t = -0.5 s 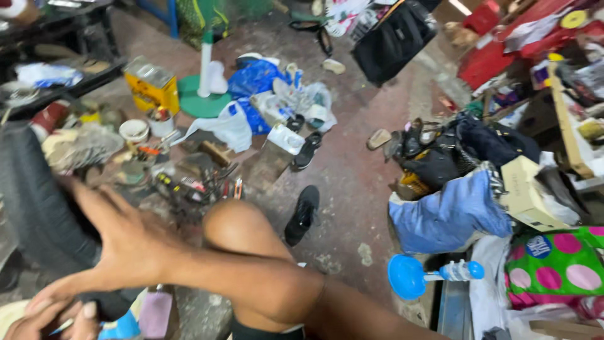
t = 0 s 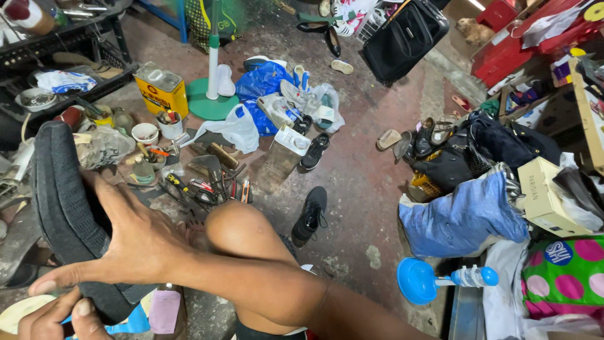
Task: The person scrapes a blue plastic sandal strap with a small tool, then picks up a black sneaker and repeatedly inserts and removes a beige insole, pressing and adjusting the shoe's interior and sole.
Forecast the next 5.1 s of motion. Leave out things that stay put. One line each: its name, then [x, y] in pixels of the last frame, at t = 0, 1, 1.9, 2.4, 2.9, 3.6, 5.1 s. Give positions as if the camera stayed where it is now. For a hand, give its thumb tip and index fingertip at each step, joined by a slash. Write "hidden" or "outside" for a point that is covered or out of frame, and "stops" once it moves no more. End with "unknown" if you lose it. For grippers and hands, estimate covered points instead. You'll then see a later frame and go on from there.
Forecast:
dark gray slip-on shoe: [75, 222] [47, 290] [47, 297] [47, 299] [45, 294] [46, 290] [285, 191]
left hand: [84, 294]/[77, 290] [127, 332]/[121, 321] outside/[96, 324] [108, 327]/[93, 312] [86, 333]/[71, 330] [96, 320]/[77, 319] outside
right hand: [46, 292]/[94, 181] outside/[18, 252] outside/[18, 260] [67, 327]/[28, 259] [49, 328]/[23, 263] [54, 329]/[22, 253] [300, 157]/[261, 172]

